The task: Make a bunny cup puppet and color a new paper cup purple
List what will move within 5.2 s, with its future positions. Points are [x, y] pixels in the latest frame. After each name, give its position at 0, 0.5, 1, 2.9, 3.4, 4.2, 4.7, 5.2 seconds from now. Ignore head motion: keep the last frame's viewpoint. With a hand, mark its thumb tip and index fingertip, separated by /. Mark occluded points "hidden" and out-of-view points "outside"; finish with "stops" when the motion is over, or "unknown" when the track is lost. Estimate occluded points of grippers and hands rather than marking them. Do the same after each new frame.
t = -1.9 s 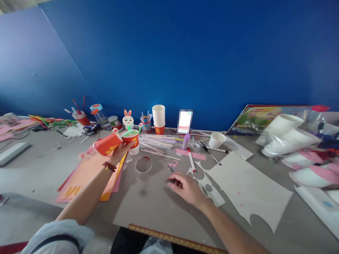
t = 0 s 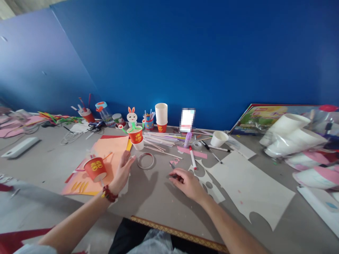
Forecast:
red cup bunny puppet with orange straw arms: [95, 169] [93, 168] [90, 148] hidden hidden [138, 116] stops
black-handled scissors: [174, 169] [173, 169] [173, 168] [174, 167] [174, 168] [173, 168] [176, 169] [188, 178]
left hand: [133, 157]/[129, 150] [103, 166]/[80, 154] [82, 151]/[90, 144] unknown
right hand: [171, 178]/[170, 178] [170, 178]/[169, 178] [171, 178]/[170, 177] [171, 180]/[169, 180] [171, 180]/[170, 180] [171, 179]/[169, 179] [176, 180]/[173, 177] [209, 193]/[201, 181]

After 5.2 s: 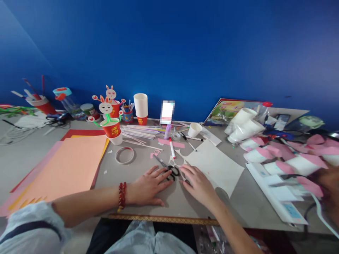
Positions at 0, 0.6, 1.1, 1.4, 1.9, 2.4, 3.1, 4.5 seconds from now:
black-handled scissors: [167, 168] [172, 160] [166, 158] [168, 159] [170, 158] [171, 158] [173, 159] [179, 161]
white paper cup: [140, 102] [140, 102] [140, 102] [140, 102] [142, 105] [141, 103] [149, 90] [166, 172]
left hand: [166, 208]/[175, 181] [151, 203]/[161, 177] [164, 176]/[165, 169] [160, 165]/[163, 165] [149, 101]/[150, 100] [139, 100]/[137, 103] [144, 85]/[143, 85] [170, 185]/[169, 159]
right hand: [185, 178]/[179, 169] [176, 174]/[170, 167] [169, 163]/[164, 159] [169, 165]/[164, 164] [173, 161]/[170, 162] [172, 160]/[169, 162] [174, 160]/[171, 155] [168, 174]/[166, 156]

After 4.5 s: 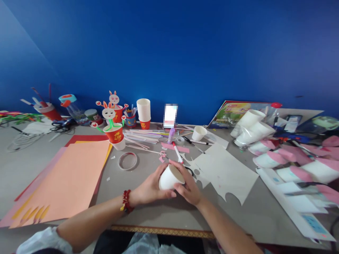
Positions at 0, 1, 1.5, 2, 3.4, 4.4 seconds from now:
white paper cup: [171, 179] [163, 173] [163, 174] [159, 171] [168, 171] [169, 169]
left hand: [176, 194]/[173, 165] [168, 175]/[166, 161] [160, 166]/[166, 162] [163, 167]/[163, 162] [171, 180]/[167, 159] [170, 176]/[168, 161]
right hand: [174, 182]/[170, 162] [166, 187]/[170, 160] [165, 190]/[171, 156] [166, 185]/[169, 159] [171, 180]/[172, 158] [167, 178]/[174, 156]

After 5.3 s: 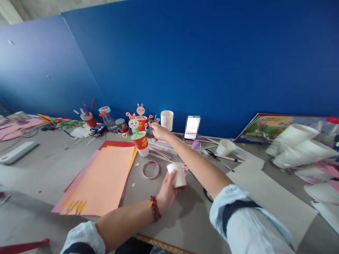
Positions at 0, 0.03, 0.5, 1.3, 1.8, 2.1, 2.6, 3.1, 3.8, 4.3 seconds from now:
red cup bunny puppet with green straw arms: [140, 140] [140, 140] [140, 140] [130, 136] [143, 138] [140, 139] [136, 142] [140, 143] stops
white paper cup: [177, 174] [177, 174] [179, 176] [182, 187] [174, 186] stops
left hand: [176, 169]/[179, 170] [176, 169]/[179, 170] [176, 168]/[180, 169] [180, 199]/[180, 176] [154, 177]/[151, 166] [148, 146]/[139, 139] [141, 151]/[137, 142] [141, 152]/[141, 141] [142, 151]/[142, 141] [140, 153]/[133, 141]
right hand: [153, 130]/[148, 127] [153, 129]/[148, 127] [146, 134]/[146, 130] [135, 146]/[137, 136] [144, 151]/[148, 139] [143, 152]/[146, 139] [154, 151]/[154, 141] [178, 164]/[176, 158] [182, 170]/[179, 166] [176, 158]/[174, 156]

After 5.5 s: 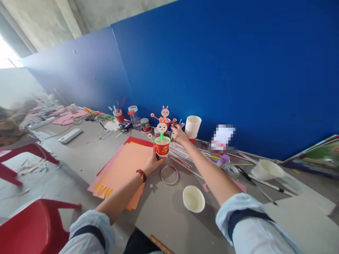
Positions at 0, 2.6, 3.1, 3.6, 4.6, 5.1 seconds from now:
purple marker with white barrel: hidden hidden hidden [176, 175] outside outside

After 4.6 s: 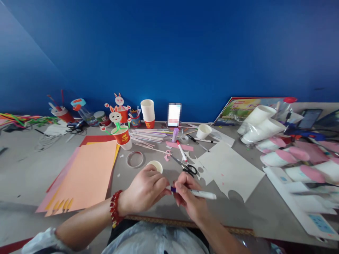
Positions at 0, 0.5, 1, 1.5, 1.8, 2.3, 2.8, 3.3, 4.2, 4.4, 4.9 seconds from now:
white paper cup: [155, 169] [155, 169] [154, 170] [163, 166] stops
purple marker with white barrel: [194, 193] [214, 175] [209, 179] [196, 167] [183, 165] [182, 166] [177, 165] [176, 163] [169, 173] stops
left hand: [171, 192]/[168, 192] [154, 148]/[155, 148] [151, 186]/[156, 156] [158, 160]/[170, 164] [158, 158]/[168, 161] [159, 161]/[165, 160] [158, 158]/[165, 159] [158, 158]/[165, 159] [157, 157]/[165, 160] stops
right hand: [175, 182]/[178, 192] [202, 164]/[201, 173] [195, 172]/[194, 173] [186, 166]/[185, 159] [192, 183]/[181, 156] [181, 167]/[175, 161] [181, 165]/[172, 160] [181, 165]/[172, 160] [176, 175]/[167, 172] stops

